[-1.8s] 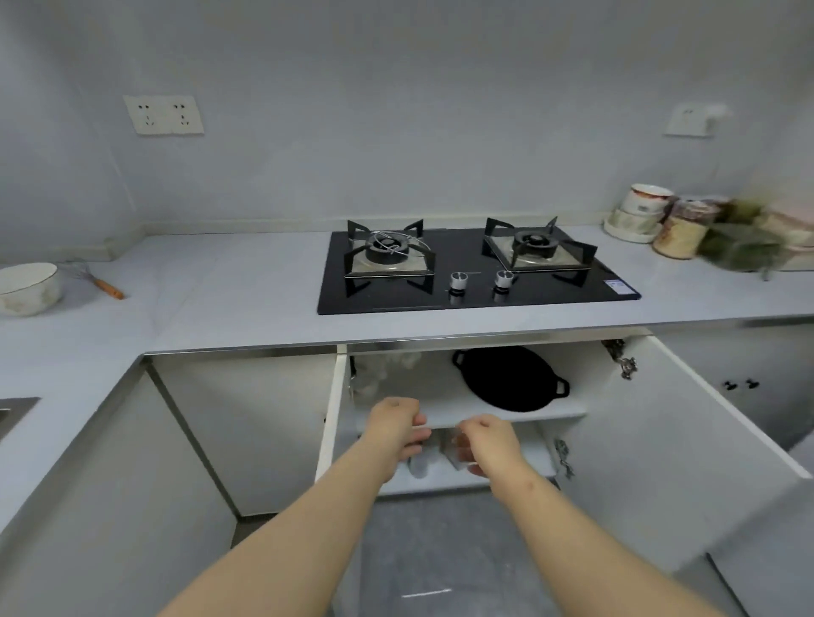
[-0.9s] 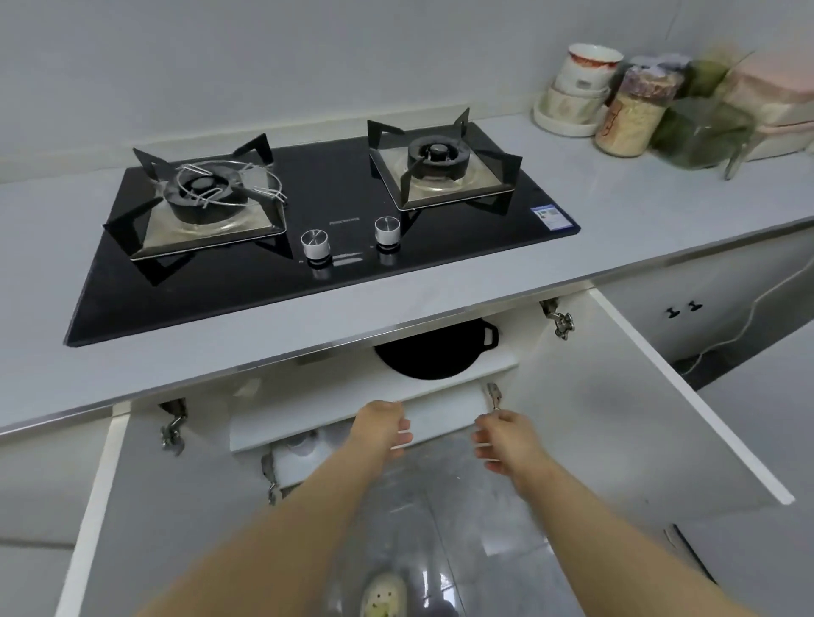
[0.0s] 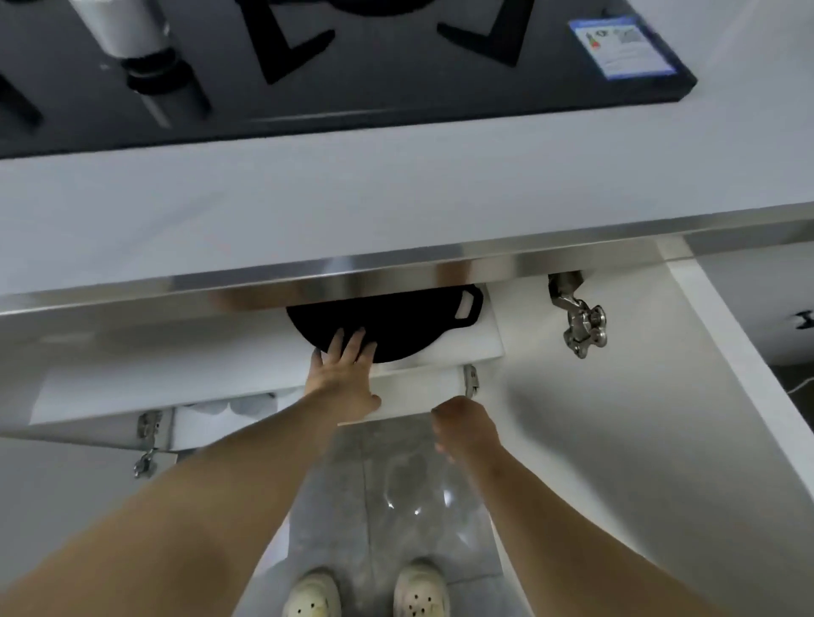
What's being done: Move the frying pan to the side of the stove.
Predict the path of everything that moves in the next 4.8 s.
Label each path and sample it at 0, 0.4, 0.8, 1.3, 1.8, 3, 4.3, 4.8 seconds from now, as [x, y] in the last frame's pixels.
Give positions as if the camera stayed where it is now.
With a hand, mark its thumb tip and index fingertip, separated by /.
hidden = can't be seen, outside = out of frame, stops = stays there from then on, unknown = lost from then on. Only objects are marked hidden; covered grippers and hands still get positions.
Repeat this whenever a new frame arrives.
black two-handled frying pan: [375, 312] [373, 300] [370, 325] [372, 330] [353, 368] hidden hidden hidden
left hand: [372, 394]/[371, 333] [373, 401]/[371, 336] [330, 384]/[297, 363] [350, 390]/[353, 378] [334, 427]/[344, 411] unknown
right hand: [441, 421]/[435, 428] [443, 440]/[440, 446] [422, 443]/[421, 446] [416, 426]/[409, 435] [402, 420]/[404, 395] unknown

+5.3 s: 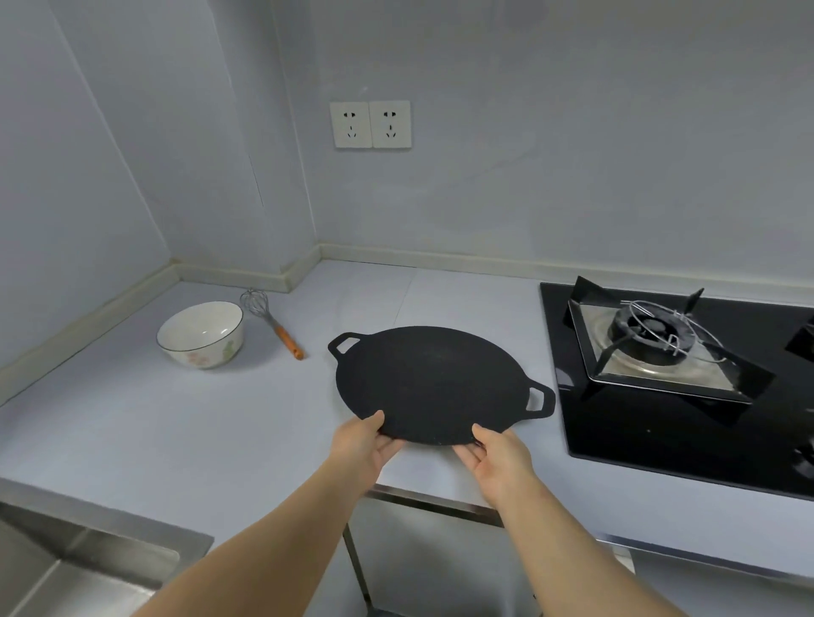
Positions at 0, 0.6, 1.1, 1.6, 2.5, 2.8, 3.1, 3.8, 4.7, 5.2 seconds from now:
black two-handled frying pan: [431, 383] [451, 363] [450, 331] [452, 318] stops
white cabinet door with black knob: [623, 560] [623, 560] [623, 560] [623, 560] [623, 560] [623, 560] [623, 560] outside outside outside
left hand: [385, 415]/[385, 412] [408, 397]/[409, 398] [413, 360]/[415, 363] [419, 342]/[422, 355] [409, 396]/[413, 397] [446, 444]/[449, 448] [508, 552]/[518, 563] outside outside outside
right hand: [467, 430]/[470, 410] [483, 408]/[484, 396] [485, 363]/[482, 362] [485, 346]/[481, 349] [498, 408]/[490, 409] [498, 475]/[487, 478] [560, 579]/[551, 583] outside outside outside

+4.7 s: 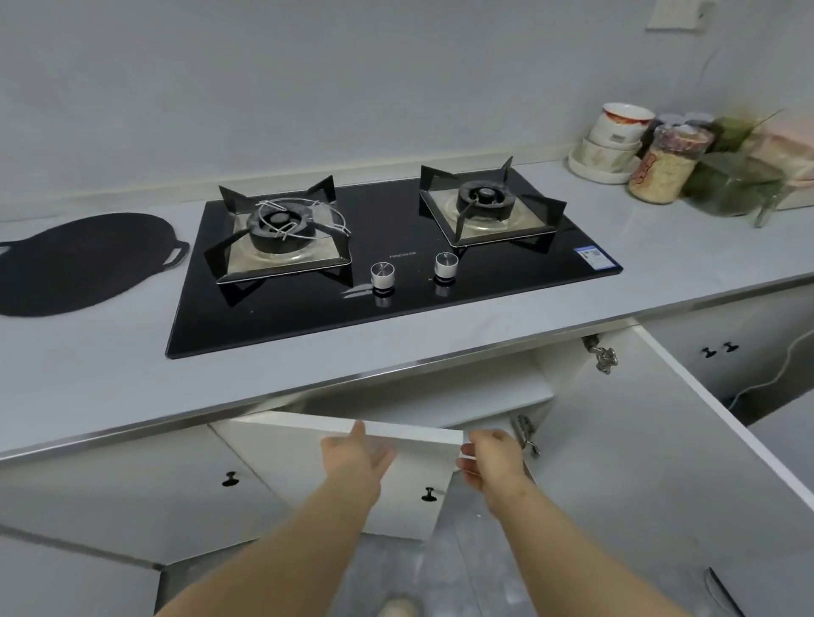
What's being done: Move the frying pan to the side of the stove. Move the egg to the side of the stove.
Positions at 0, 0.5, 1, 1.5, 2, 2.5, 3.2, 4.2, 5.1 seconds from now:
white cabinet door with black knob: [350, 473] [345, 439] [377, 446] [389, 433] stops
white cabinet door with black knob: [661, 464] [661, 464] [661, 464] [610, 462] [593, 465] [526, 455] [526, 405] [549, 383] [621, 377]
left hand: [367, 423]/[364, 434] [383, 387]/[390, 393] [482, 392]/[493, 388] [635, 388]/[636, 380] [577, 391]/[589, 383] [509, 393]/[526, 388] [459, 396]/[453, 393] [452, 374]/[452, 352] [618, 209]/[634, 204]
right hand: [475, 445]/[470, 442] [478, 400]/[474, 393] [594, 375]/[590, 370] [714, 387]/[711, 376] [695, 407]/[684, 402] [577, 400]/[578, 402] [516, 383]/[505, 368] [499, 365]/[490, 349] [671, 216]/[662, 221]

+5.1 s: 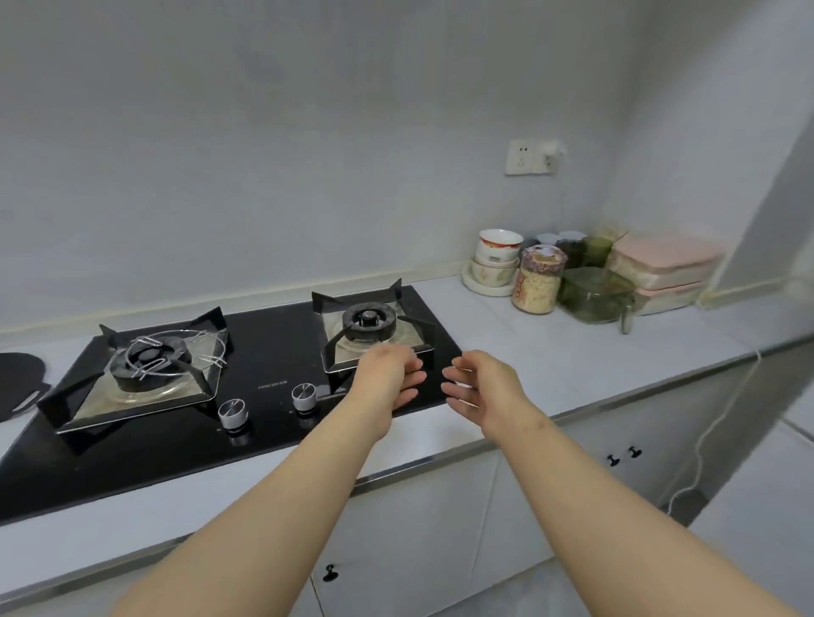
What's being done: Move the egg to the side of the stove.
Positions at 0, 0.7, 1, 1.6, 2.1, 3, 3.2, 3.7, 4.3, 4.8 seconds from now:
white refrigerator door: [803, 410] [803, 410] [803, 410] outside outside hidden hidden hidden hidden hidden
left hand: [408, 353]/[416, 350] outside outside outside outside unknown
right hand: [461, 356]/[450, 362] outside outside outside outside unknown

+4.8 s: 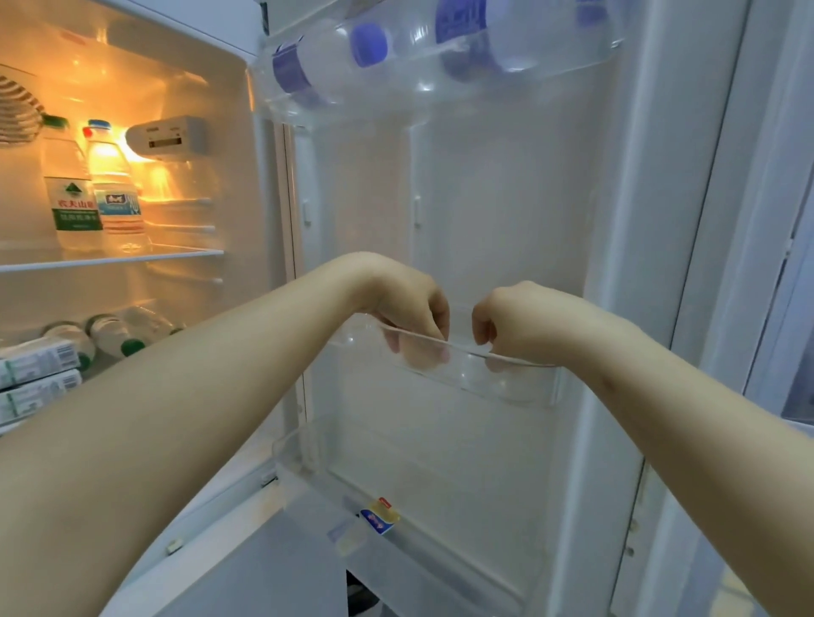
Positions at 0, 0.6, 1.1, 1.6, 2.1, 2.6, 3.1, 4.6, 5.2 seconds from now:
light brown egg: [421, 349] [393, 308] [364, 265] [146, 456] hidden hidden hidden hidden hidden
pale cream egg: [505, 361] hidden hidden [314, 429] hidden hidden hidden hidden hidden
left hand: [451, 348]/[446, 342] [442, 320]/[443, 333] [374, 229]/[390, 250] [160, 365]/[188, 385] unknown
right hand: [483, 357]/[473, 340] [477, 355]/[473, 351] [472, 275]/[466, 282] [286, 373]/[288, 374] unknown

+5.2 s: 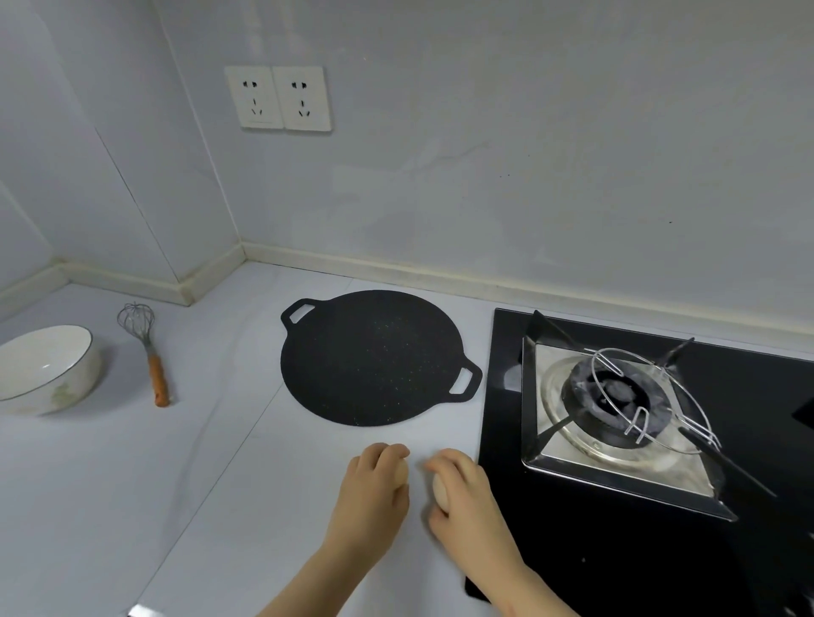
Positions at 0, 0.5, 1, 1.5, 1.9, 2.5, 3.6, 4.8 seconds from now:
light brown egg: [399, 475] [398, 477] [398, 478] [398, 479] [407, 478] [408, 480] [404, 484] [405, 504]
left hand: [400, 464]/[406, 429] [399, 470]/[408, 434] [401, 469]/[409, 432] [403, 472]/[408, 434] [410, 472]/[416, 431] [417, 472]/[418, 431] [416, 492]/[406, 432] [409, 533]/[393, 450]
right hand: [432, 489]/[415, 444] [431, 492]/[414, 450] [427, 486]/[414, 443] [417, 549]/[416, 494] [423, 561]/[424, 505] [432, 488]/[430, 443] [412, 502]/[429, 444] [417, 529]/[433, 460]

